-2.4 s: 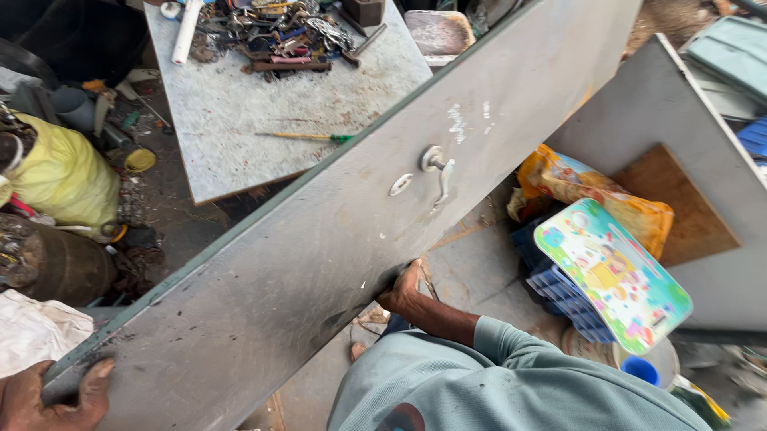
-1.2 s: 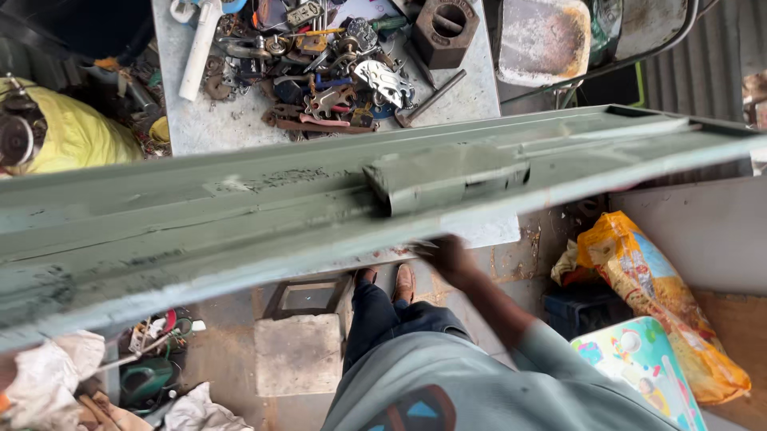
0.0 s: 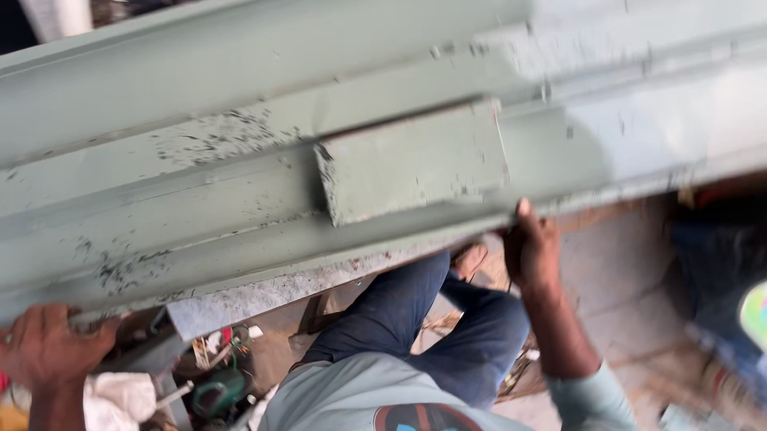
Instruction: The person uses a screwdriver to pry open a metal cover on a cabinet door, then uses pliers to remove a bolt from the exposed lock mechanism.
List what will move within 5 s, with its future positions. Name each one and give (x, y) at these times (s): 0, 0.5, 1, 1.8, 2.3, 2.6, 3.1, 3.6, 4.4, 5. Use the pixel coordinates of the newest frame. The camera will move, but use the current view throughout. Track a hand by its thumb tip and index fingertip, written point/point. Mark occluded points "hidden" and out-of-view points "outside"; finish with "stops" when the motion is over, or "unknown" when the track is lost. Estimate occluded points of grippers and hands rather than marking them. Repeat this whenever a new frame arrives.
grey-green metal cabinet door: (360, 132) (267, 178) (249, 196) (214, 204) (205, 240) (191, 243) (281, 204) stops
yellow screwdriver with green handle: hidden hidden hidden (553, 328) (564, 346) (541, 330) (534, 348) (533, 324) (466, 322) (466, 330)
left hand: (117, 310)/(75, 326) (126, 312)/(82, 322) (105, 316)/(82, 319) (133, 334)/(95, 344) (142, 338)/(97, 345) (135, 342)/(84, 341) (131, 352)/(65, 333) (219, 360)/(174, 337) (436, 297)/(428, 266) (471, 270)/(469, 265)
right hand: (525, 205)/(518, 188) (510, 224)/(486, 224) (381, 255)/(389, 237) (585, 371)/(588, 363) (578, 352)/(585, 342) (564, 322)/(564, 312) (557, 340)/(551, 329) (532, 349)/(534, 345) (473, 351)/(487, 340) (470, 360)/(483, 349)

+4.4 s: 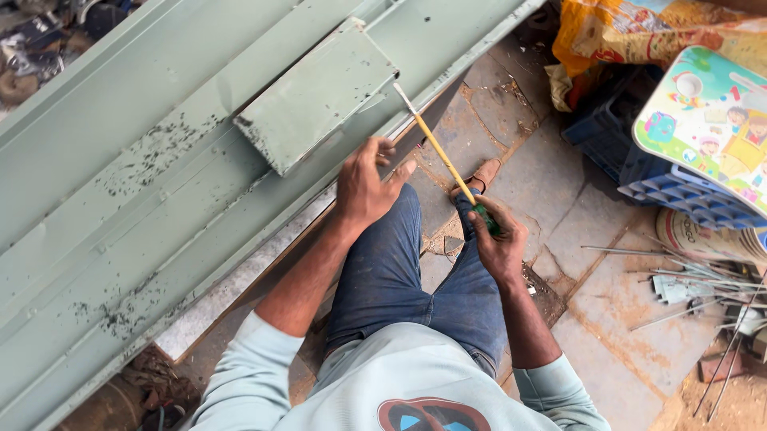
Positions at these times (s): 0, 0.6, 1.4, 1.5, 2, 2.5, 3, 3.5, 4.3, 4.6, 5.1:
left hand: (412, 165)/(391, 146) (431, 136)/(428, 138) (440, 138)/(421, 141) (426, 111)/(404, 106) (375, 120)/(331, 34) (367, 125)/(334, 30) (365, 126)/(331, 27) (365, 126)/(327, 30) (394, 124)/(346, 45) (473, 180)/(463, 173) (466, 160)/(470, 150)
right hand: (472, 213)/(478, 197) (472, 215)/(477, 197) (475, 210)/(473, 200) (483, 208)/(470, 201) (477, 211)/(461, 209) (472, 210)/(476, 199) (495, 202)/(477, 205) (474, 210)/(488, 197) (489, 209)/(492, 206) (488, 212)/(496, 204) (499, 205)/(490, 209)

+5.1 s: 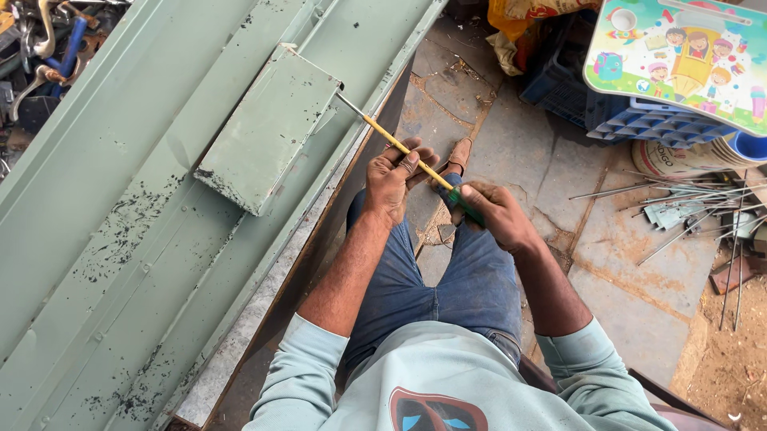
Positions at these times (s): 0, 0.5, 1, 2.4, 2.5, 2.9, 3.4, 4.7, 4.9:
yellow screwdriver with green handle: (410, 157) (411, 153) (408, 159) (380, 240) (378, 241) (376, 239) (375, 242) (371, 242) (368, 242)
left hand: (416, 154)/(418, 142) (418, 153)/(419, 142) (411, 158)/(415, 144) (381, 240)/(385, 229) (378, 240)/(383, 230) (376, 241)/(382, 232) (376, 244)/(383, 232) (372, 243)/(379, 235) (369, 244)/(375, 236)
right hand: (459, 190)/(453, 195) (452, 202)/(463, 182) (441, 214)/(454, 192) (349, 96)/(350, 91) (349, 97)/(351, 92) (344, 95)/(347, 89) (340, 93)/(344, 88) (346, 108)/(359, 106) (358, 110)/(375, 106)

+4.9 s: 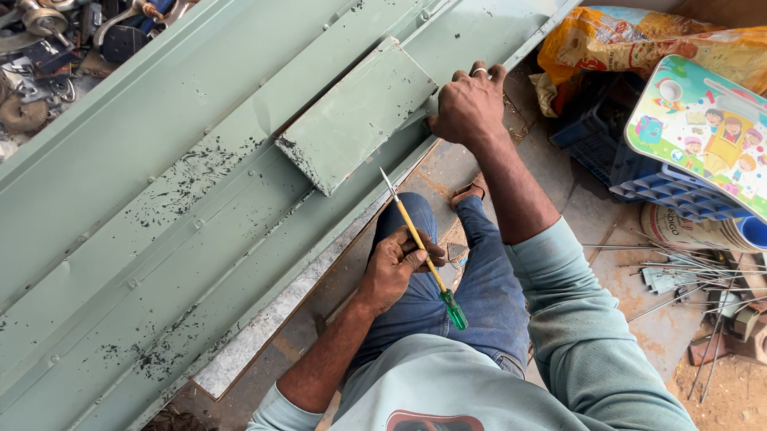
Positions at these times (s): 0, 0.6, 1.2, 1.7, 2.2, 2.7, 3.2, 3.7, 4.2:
yellow screwdriver with green handle: (423, 248) (421, 248) (415, 244) (428, 231) (409, 231) (418, 240) (416, 233) (421, 230) (424, 242)
left hand: (424, 250)/(432, 244) (423, 251)/(430, 243) (418, 247)/(424, 239) (430, 233)/(433, 225) (411, 229)/(409, 218) (401, 219)/(399, 203) (404, 217)/(402, 201) (407, 217)/(414, 210) (420, 228)/(421, 224)
right hand: (437, 121)/(455, 121) (451, 107)/(454, 105) (391, 74)/(397, 81) (457, 273)/(443, 254) (451, 298)/(446, 270) (463, 291)/(456, 269) (467, 289)/(460, 267) (468, 285)/(466, 269) (488, 282)/(462, 274)

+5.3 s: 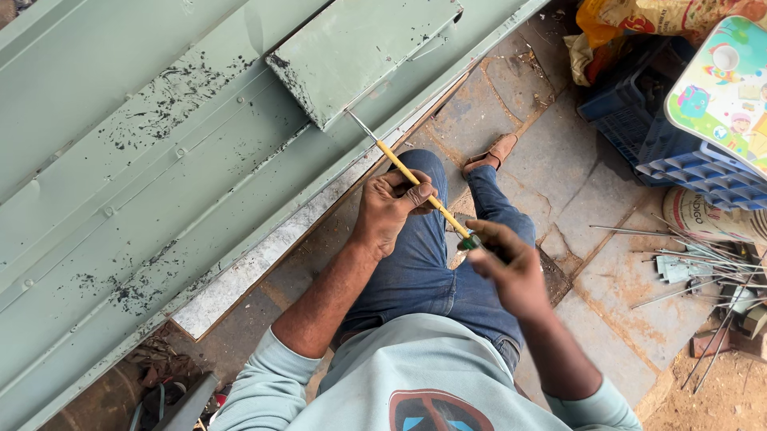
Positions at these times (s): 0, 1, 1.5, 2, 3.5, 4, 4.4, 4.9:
yellow screwdriver with green handle: (415, 182) (420, 190) (419, 197) (421, 194) (388, 208) (405, 228) (399, 220) (387, 222)
left hand: (429, 187)/(429, 182) (419, 190)/(421, 184) (408, 184)/(413, 178) (405, 186)/(410, 185) (368, 204)/(379, 190) (391, 215)/(401, 201) (399, 213)/(404, 205) (388, 208)/(395, 199)
right hand: (469, 251)/(468, 227) (475, 251)/(468, 224) (478, 245)/(454, 236) (485, 262)/(484, 233) (447, 264)/(432, 267) (457, 279)/(439, 276) (434, 284)/(438, 268) (411, 288)/(416, 271)

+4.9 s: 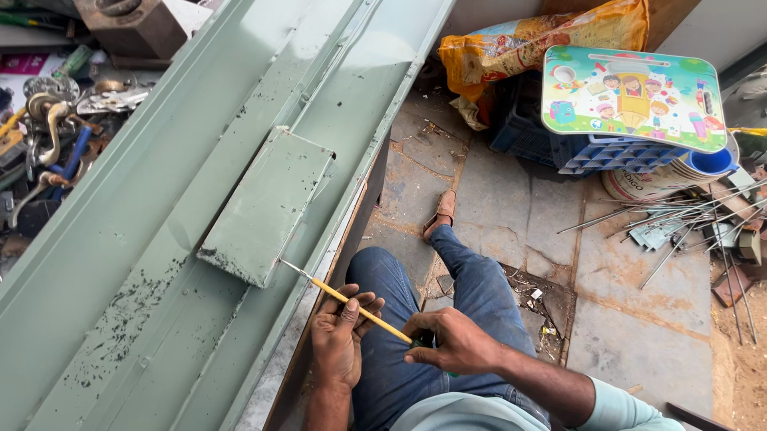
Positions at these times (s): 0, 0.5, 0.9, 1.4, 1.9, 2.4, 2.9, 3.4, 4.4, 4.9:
yellow screwdriver with green handle: (360, 311) (356, 325) (335, 337) (342, 340) (345, 328) (349, 287) (421, 223) (455, 191) (259, 132) (139, 96)
left hand: (355, 299)/(358, 287) (348, 315)/(350, 304) (329, 328)/(331, 315) (332, 330)/(334, 318) (340, 321)/(345, 309) (342, 285)/(344, 275) (296, 289)/(282, 273) (348, 327)/(335, 310) (185, 125)/(194, 128) (190, 157)/(177, 142)
right hand: (407, 361)/(405, 341) (361, 282)/(354, 275) (277, 252)/(281, 244) (248, 231)/(254, 215) (349, 298)/(343, 279) (420, 313)/(408, 297) (499, 243)/(502, 232) (510, 188)/(532, 165) unknown

